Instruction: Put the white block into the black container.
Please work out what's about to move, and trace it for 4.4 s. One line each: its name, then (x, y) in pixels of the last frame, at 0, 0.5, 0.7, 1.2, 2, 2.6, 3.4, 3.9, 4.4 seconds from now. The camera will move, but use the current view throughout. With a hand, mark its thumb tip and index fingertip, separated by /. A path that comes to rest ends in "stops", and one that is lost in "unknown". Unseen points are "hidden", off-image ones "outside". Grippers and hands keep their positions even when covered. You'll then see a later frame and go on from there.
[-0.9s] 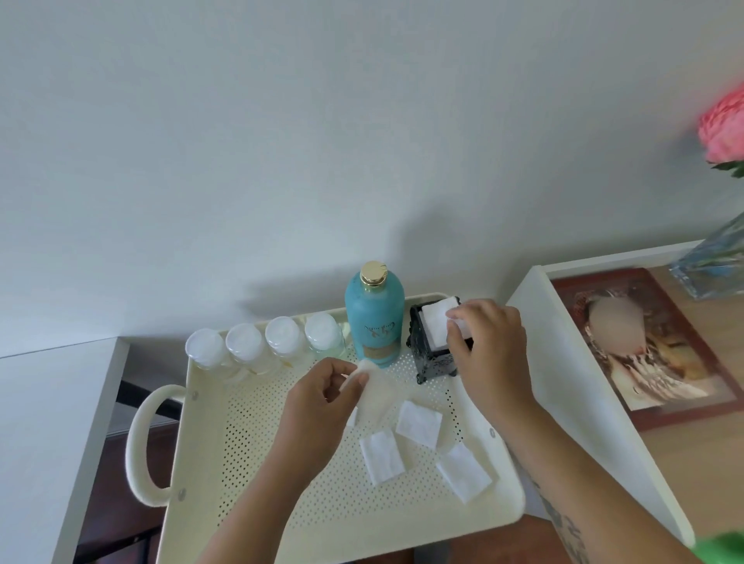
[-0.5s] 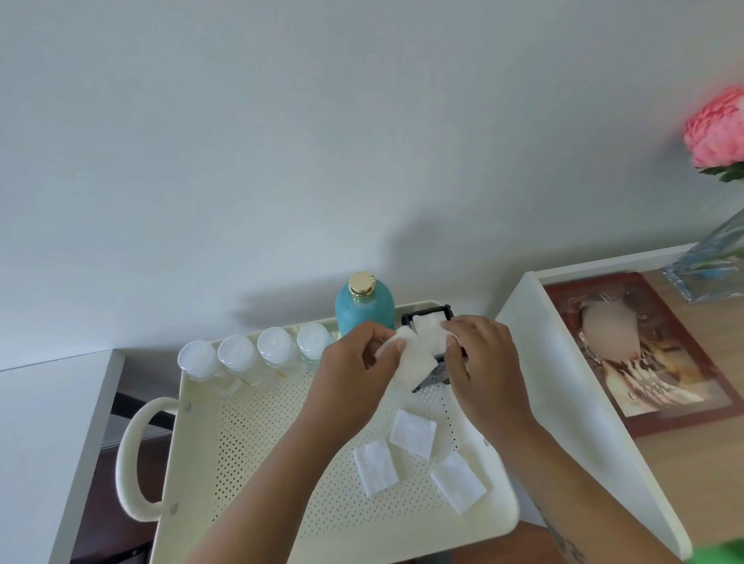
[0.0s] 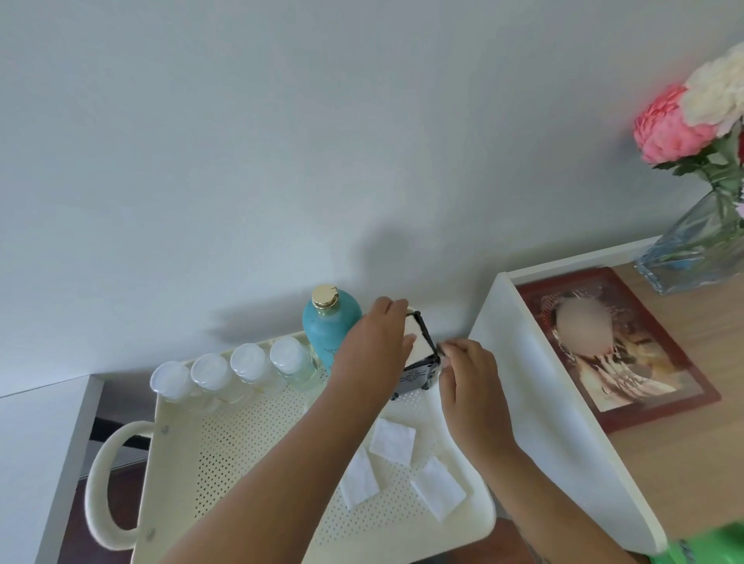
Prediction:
white square cotton pad: hidden (310, 428) (310, 428) (310, 428) (312, 443) (330, 417) (380, 364) (412, 337) (407, 335)
white square cotton pad: (359, 479) (359, 479) (359, 479) (359, 479) (358, 482) (406, 342) (406, 336) hidden hidden
left hand: (414, 329)/(406, 303) (422, 371)/(409, 342) (421, 376)/(410, 343) (316, 441)/(315, 420) (311, 428)/(314, 414) (324, 405)/(329, 400) (375, 353)/(380, 351) (404, 317)/(401, 305) (409, 357)/(402, 338)
right hand: (450, 365)/(443, 348) (449, 366)/(442, 344) (448, 369)/(443, 345) (401, 446)/(392, 422) (360, 479)/(359, 469) (407, 329)/(400, 321) (407, 321)/(403, 304) (450, 358)/(435, 346) (448, 358)/(437, 340)

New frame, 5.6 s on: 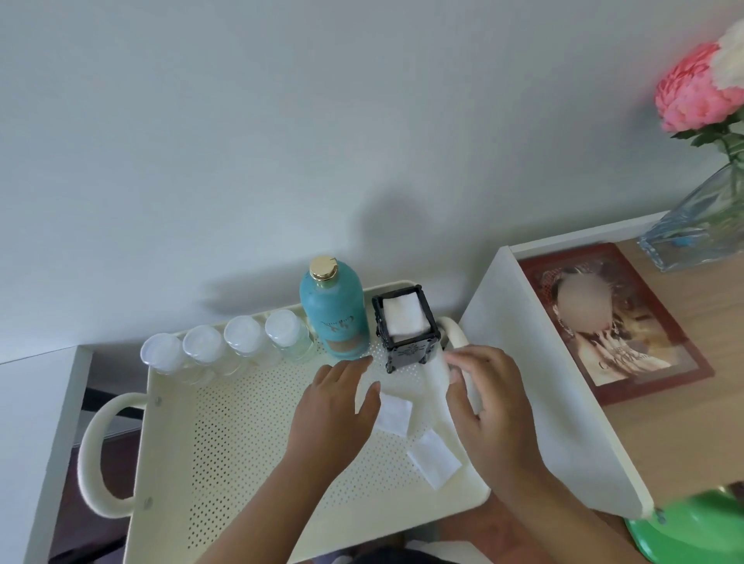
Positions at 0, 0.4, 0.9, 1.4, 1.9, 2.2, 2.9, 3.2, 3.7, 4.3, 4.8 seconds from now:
white square cotton pad: (393, 414) (393, 414) (390, 417) (360, 389) (353, 345) (381, 331) (416, 303) (406, 306) stops
white square cotton pad: (434, 458) (415, 450) (418, 457) (409, 379) (403, 314) (408, 311) hidden hidden hidden hidden hidden
left hand: (377, 385)/(369, 357) (385, 413)/(387, 385) (387, 411)/(386, 397) (367, 393)/(362, 394) (348, 346)/(354, 348) (383, 326)/(366, 310) (417, 312)/(410, 291) (400, 316)/(398, 297) (411, 341)/(411, 312) (421, 344)/(409, 324) (430, 360)/(412, 319)
right hand: (456, 372)/(445, 352) (418, 455)/(416, 435) (423, 456)/(425, 438) (409, 360)/(406, 362) (397, 290)/(396, 293) (440, 311)/(431, 301) (452, 339)/(440, 327) stops

